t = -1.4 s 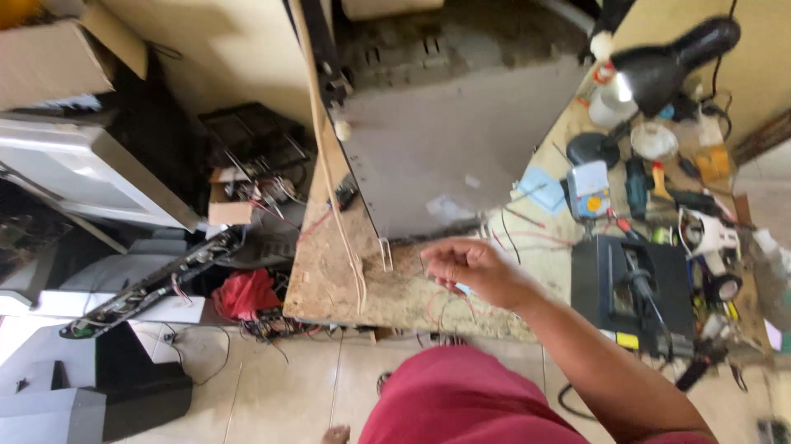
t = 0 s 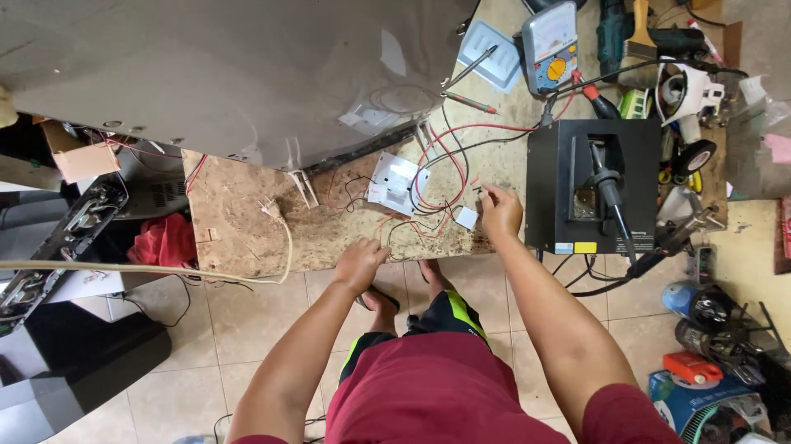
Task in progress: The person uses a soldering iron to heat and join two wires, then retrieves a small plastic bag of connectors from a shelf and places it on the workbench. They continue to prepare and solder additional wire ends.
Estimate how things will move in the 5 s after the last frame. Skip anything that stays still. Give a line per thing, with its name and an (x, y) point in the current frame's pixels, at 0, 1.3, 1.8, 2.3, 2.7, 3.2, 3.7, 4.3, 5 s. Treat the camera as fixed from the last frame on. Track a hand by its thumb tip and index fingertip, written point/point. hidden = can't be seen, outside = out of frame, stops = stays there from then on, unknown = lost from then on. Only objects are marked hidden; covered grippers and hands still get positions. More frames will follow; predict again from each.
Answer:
small white square module with thin leads: (466, 218) hidden (368, 211) hidden hidden hidden hidden hidden hidden
left hand: (381, 259)/(387, 253) (392, 206)/(393, 201) (344, 188)/(351, 181) (331, 167)/(336, 168) (322, 174)/(323, 175) (316, 186)/(317, 187) (316, 195)/(314, 199) (307, 201)/(306, 204) (290, 209)/(304, 195)
right hand: (483, 199)/(482, 188) (472, 186)/(477, 186) (433, 163)/(427, 150) (398, 147)/(386, 138) (386, 145)/(375, 138) (372, 155)/(365, 154) (371, 158)/(366, 158) (361, 171)/(360, 156) (339, 212)/(349, 143)

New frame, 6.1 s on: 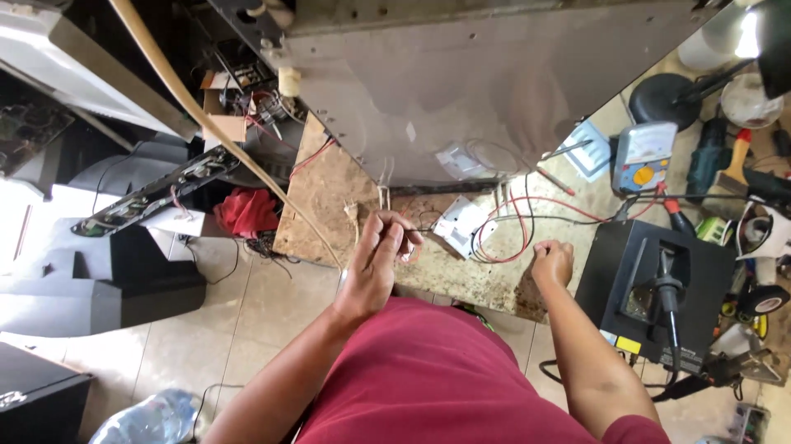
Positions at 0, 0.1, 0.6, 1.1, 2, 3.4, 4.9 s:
left hand: (397, 227)/(411, 231) (394, 228)/(409, 232) (417, 242)/(417, 244) (408, 228)/(400, 216) (403, 229)/(409, 223) (421, 237)/(421, 233) (413, 240)/(402, 223)
right hand: (538, 248)/(540, 250) (541, 245)/(545, 247) (494, 223)/(495, 213) (468, 215)/(469, 207) (459, 218)/(458, 208) (443, 229)/(442, 219) (427, 228)/(427, 219)

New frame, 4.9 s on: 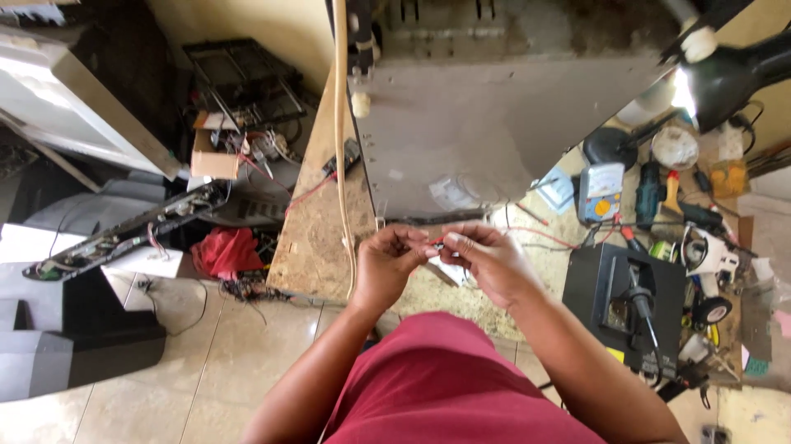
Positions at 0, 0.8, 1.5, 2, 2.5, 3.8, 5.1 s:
looped red and black wires: (476, 265) (476, 265) (475, 265) (467, 268) (472, 257) (477, 264) (504, 242)
small white square module with thin leads: hidden hidden hidden hidden (415, 271) (415, 271) (455, 274)
left hand: (436, 251)/(423, 237) (423, 248)/(423, 246) (434, 237)/(433, 230) (445, 265)/(425, 243) (418, 318)/(417, 331) (403, 323)/(401, 320) (466, 262)/(479, 250)
right hand: (447, 240)/(445, 233) (445, 241)/(441, 236) (439, 229)/(440, 227) (456, 248)/(456, 242) (489, 261)/(488, 259) (473, 269)/(472, 268) (475, 258)/(472, 256)

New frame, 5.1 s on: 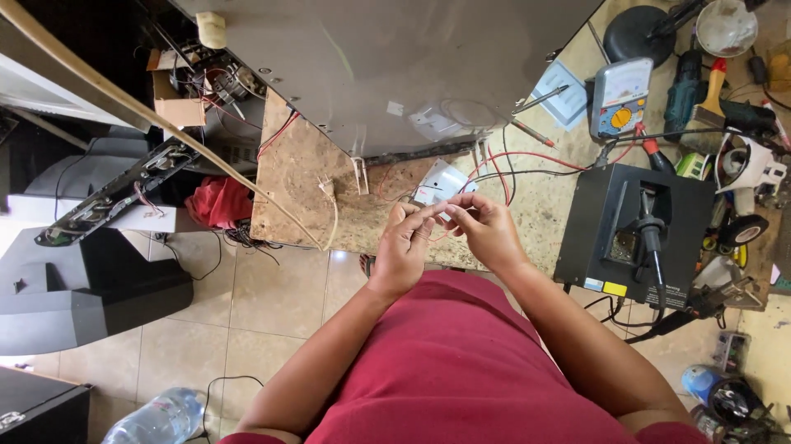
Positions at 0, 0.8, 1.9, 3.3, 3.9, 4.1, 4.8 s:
soldering iron with dark grey handle: (650, 237) (650, 237) (650, 237) (666, 260) (561, 247) (553, 242) (544, 242)
looped red and black wires: (492, 179) (499, 164) (491, 169) (506, 181) (495, 180) stops
left hand: (430, 219)/(445, 204) (458, 199)/(453, 205) (435, 201)/(433, 204) (468, 216)/(465, 217) (466, 231)/(461, 227) stops
right hand: (448, 208)/(446, 205) (466, 202)/(466, 195) (449, 197)/(450, 188) (684, 285)/(671, 276) (605, 267)/(590, 252) (599, 264)/(586, 247) (590, 263)/(578, 248)

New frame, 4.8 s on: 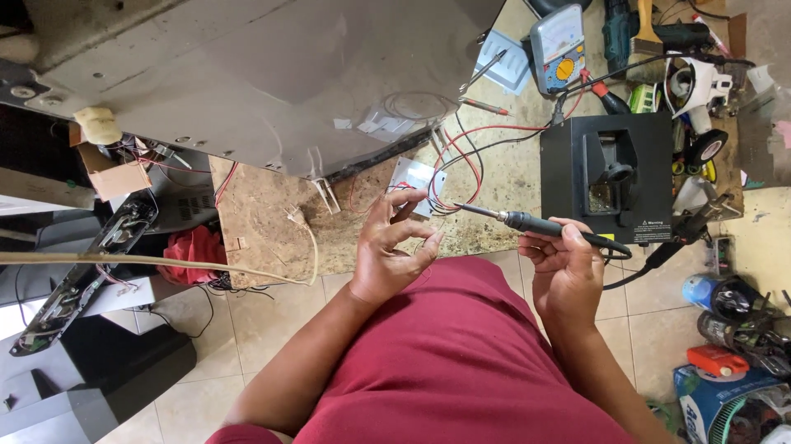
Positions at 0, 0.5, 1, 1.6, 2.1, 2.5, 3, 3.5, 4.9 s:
soldering iron with dark grey handle: (522, 221) (510, 180) (506, 189) (568, 186) (535, 240) stops
looped red and black wires: (456, 174) (469, 172) stops
left hand: (440, 235)/(435, 233) (466, 249)/(463, 249) (472, 255)/(469, 253) (463, 247)/(462, 247) (459, 242)/(454, 244) stops
right hand: (572, 231)/(556, 218) (485, 230)/(519, 209) (487, 221)/(512, 213) (591, 227)/(595, 202) (592, 248)/(568, 239) (586, 246)/(563, 236) (584, 250)/(566, 239) stops

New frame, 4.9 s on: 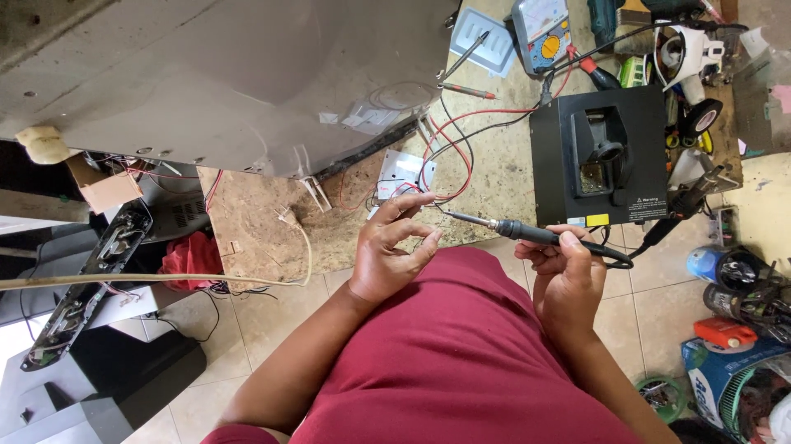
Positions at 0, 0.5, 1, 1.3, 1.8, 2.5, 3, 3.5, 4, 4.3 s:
soldering iron with dark grey handle: (513, 229) (513, 229) (513, 230) (512, 229) (547, 225) hidden hidden hidden hidden (480, 139)
looped red and black wires: (447, 163) (447, 164) (447, 165) (446, 165) (448, 167) (465, 182) (468, 191) (425, 222) (409, 254) (398, 241)
left hand: (441, 231)/(438, 234) (439, 230)/(436, 233) (441, 230)/(437, 233) (441, 230)/(438, 233) (440, 231)/(437, 233) (418, 246)/(416, 249) (422, 256)/(417, 255) (377, 279)/(368, 288) (349, 282)/(348, 289) (358, 269)/(347, 269)
right hand: (567, 237)/(551, 229) (568, 236)/(550, 226) (568, 237)/(550, 228) (567, 238)/(549, 228) (610, 241)/(593, 230) unknown

